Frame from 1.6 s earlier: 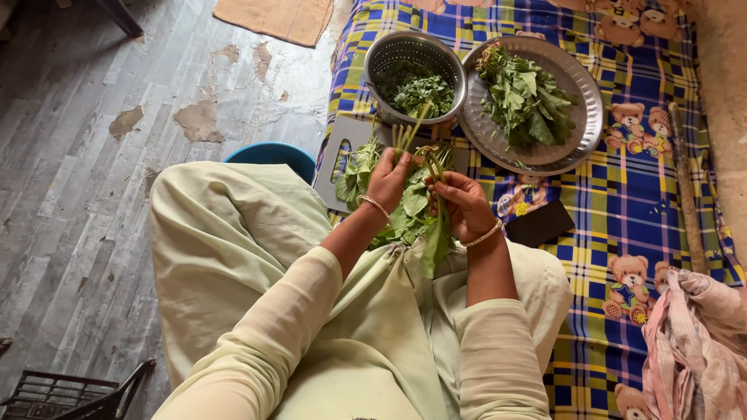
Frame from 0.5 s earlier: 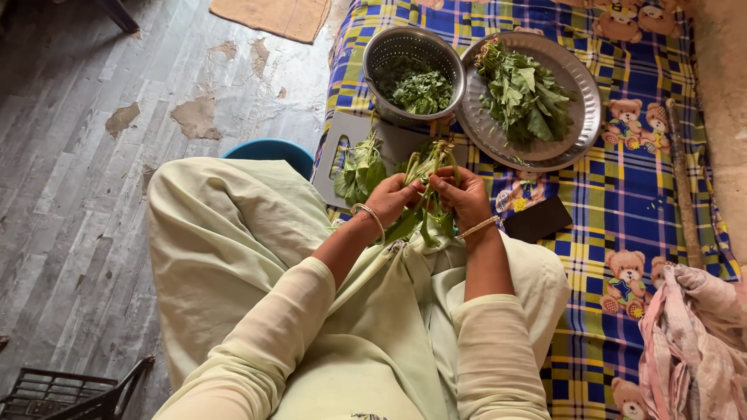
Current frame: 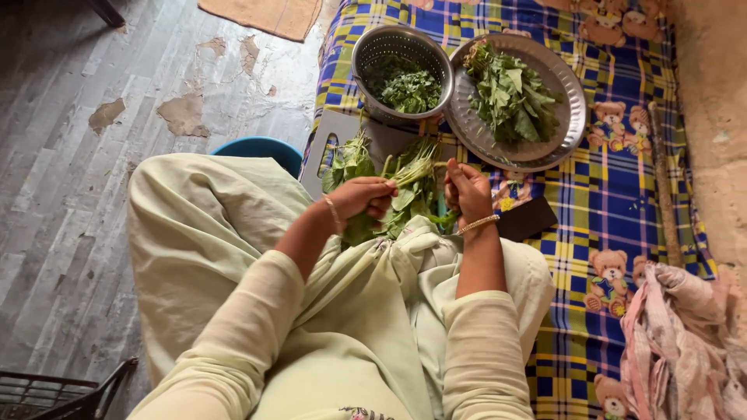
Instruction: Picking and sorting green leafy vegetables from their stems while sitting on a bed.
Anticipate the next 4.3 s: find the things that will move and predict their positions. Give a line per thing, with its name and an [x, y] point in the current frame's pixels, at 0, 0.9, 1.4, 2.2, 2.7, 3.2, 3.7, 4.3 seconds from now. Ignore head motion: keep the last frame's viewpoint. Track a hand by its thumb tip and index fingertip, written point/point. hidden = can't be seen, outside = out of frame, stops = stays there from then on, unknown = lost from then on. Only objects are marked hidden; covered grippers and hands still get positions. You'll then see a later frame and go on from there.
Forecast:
black smartphone: [526, 219] [526, 219] [526, 219] [526, 219] [526, 219] [526, 219] [526, 219] [502, 219]
bunch of leafy green stems: [388, 189] [378, 182] [382, 186] [361, 178] [371, 179] [331, 164] [337, 164] [363, 183]
left hand: [391, 180]/[392, 193] [382, 173]/[391, 179] [388, 179]/[395, 189] [367, 157]/[371, 165] [377, 164]/[384, 167] [335, 139]/[340, 147] [342, 141]/[347, 151] [378, 166]/[379, 187]
right hand: [453, 160]/[450, 180] [409, 167]/[400, 170] [410, 169]/[418, 158] [393, 190]/[390, 186] [404, 182]/[400, 174] [353, 207]/[355, 203] [372, 191]/[374, 189] [487, 195]/[501, 186]

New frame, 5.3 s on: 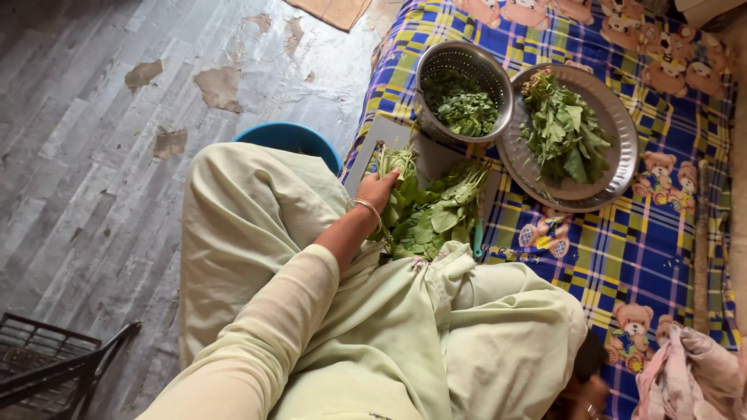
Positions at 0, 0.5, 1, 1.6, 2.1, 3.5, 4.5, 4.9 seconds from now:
bunch of leafy green stems: [391, 187] [392, 179] [401, 187] [399, 171] [404, 164] [400, 180] stops
left hand: [397, 169]/[392, 187] [406, 164]/[400, 176] [417, 179]/[414, 188] [398, 170]/[387, 160] [407, 159]/[401, 154] [368, 146]/[361, 150] [373, 152]/[360, 146] [395, 163]/[387, 162]
right hand: [604, 363]/[629, 370] [511, 198]/[520, 187] [454, 186]/[451, 180] [464, 188]/[493, 179] [456, 189]/[481, 177] stops

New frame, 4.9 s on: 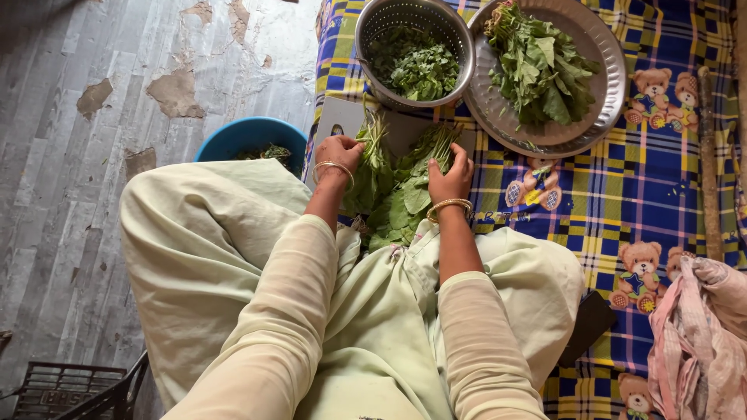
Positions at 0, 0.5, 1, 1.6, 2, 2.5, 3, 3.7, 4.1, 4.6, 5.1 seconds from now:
bunch of leafy green stems: hidden hidden hidden hidden hidden [407, 183] [375, 198] [369, 183] [372, 182] [378, 185] [382, 182]
left hand: [364, 145]/[357, 146] [348, 142]/[354, 126] [367, 135]/[367, 127] [385, 148]/[363, 143] [395, 155]/[389, 145] [408, 147]/[424, 143] [384, 165]/[390, 175] [374, 151]/[381, 162] [371, 150]/[383, 155] [367, 149]/[379, 155] [373, 148]/[387, 153]
right hand: [431, 159]/[454, 144] [432, 160]/[454, 144] [432, 160]/[453, 145] [459, 152]/[468, 147] [451, 149]/[452, 156] [430, 162]/[425, 157] [464, 162]/[461, 159] [447, 155]/[448, 144] [430, 158]/[430, 151] [401, 159]/[402, 156] [391, 168]/[394, 162]

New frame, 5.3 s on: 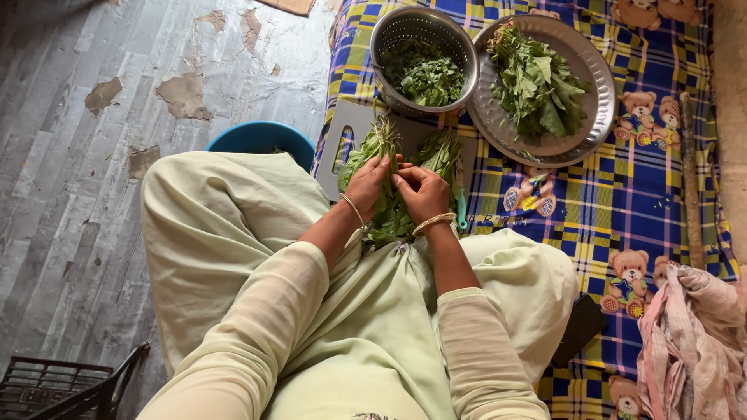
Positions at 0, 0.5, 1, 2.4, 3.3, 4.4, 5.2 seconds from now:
bunch of leafy green stems: [389, 187] [386, 183] [384, 175] [413, 180] [406, 205] [422, 196] [351, 183]
leafy sprig with root end: hidden [433, 175] [433, 164] [444, 212] [477, 259] [466, 192] [494, 193]
left hand: [386, 156]/[401, 157] [384, 159]/[393, 165] [388, 146]/[395, 161] [441, 156]/[433, 159] [426, 192]/[426, 209] [442, 187]/[444, 198] [374, 157]/[372, 171]
right hand: [395, 176]/[399, 171] [452, 140]/[457, 139] [441, 132]/[450, 128] [439, 185]/[445, 158] [506, 212]/[479, 210] [484, 167]/[485, 155] [505, 168]/[504, 162]

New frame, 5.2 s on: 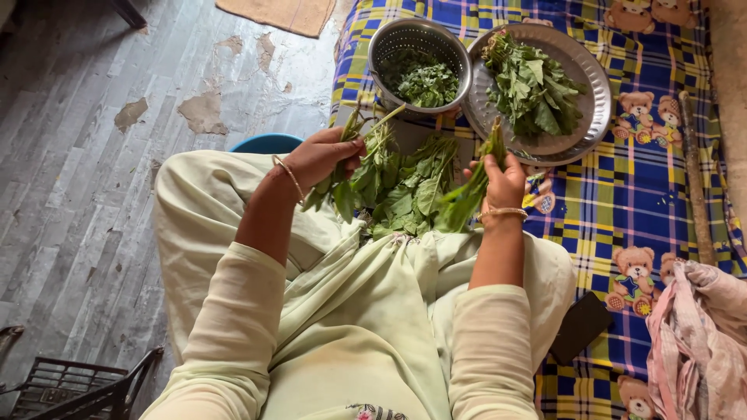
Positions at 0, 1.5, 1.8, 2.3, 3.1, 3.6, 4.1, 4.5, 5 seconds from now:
bunch of leafy green stems: [341, 163] [348, 173] [345, 161] [386, 155] [385, 172] [380, 183] [384, 182] [383, 176] [385, 169]
leafy sprig with root end: [479, 177] [473, 191] [468, 194] [430, 185] [424, 198] [418, 202] [422, 209] [423, 207] [423, 197]
left hand: [361, 139]/[360, 152] [364, 155]/[364, 164] [354, 133]/[356, 147] [393, 137]/[399, 135] [401, 160]/[402, 158] [393, 173]/[397, 176] [400, 172]/[405, 175] [399, 164]/[406, 168] [391, 151]/[398, 156]
right hand: [487, 153]/[486, 148] [470, 164]/[470, 154] [474, 162]/[473, 155] [423, 159]/[421, 151] [414, 159]/[412, 153] [400, 173]/[404, 177] [409, 166]/[402, 177] [422, 159]/[414, 173] [439, 148]/[425, 154]

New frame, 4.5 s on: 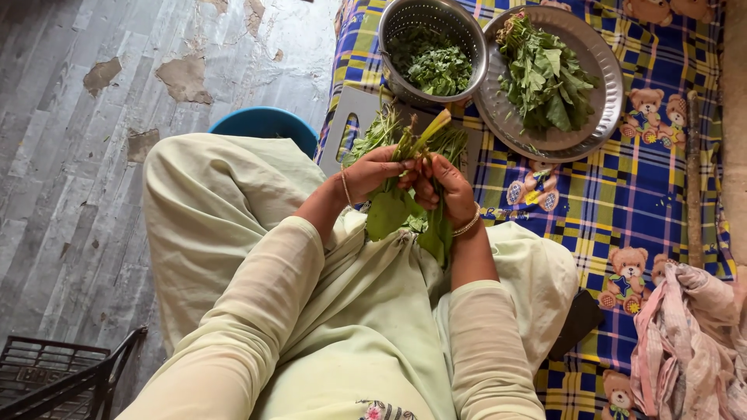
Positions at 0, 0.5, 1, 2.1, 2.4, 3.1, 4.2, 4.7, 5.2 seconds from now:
bunch of leafy green stems: [394, 175] [396, 166] [401, 195] [390, 180] [385, 168] [386, 172] [391, 182] [387, 175] [384, 168]
leafy sprig with root end: [435, 210] [436, 199] [442, 176] [485, 197] [453, 189] hidden hidden hidden hidden
left hand: [413, 163]/[419, 167] [405, 147]/[411, 152] [420, 179]/[427, 182] [409, 168]/[399, 176] [398, 152]/[401, 157] [398, 157]/[403, 158] [408, 165]/[418, 174] [407, 160]/[399, 168] [403, 153]/[399, 158]
right hand: [438, 158]/[428, 173] [457, 147]/[441, 153] [452, 148]/[454, 142] [505, 158]/[495, 164] [467, 154]/[454, 158] [409, 158]/[398, 158] [426, 153]/[419, 157] [447, 159]/[448, 151] [457, 157]/[471, 148]

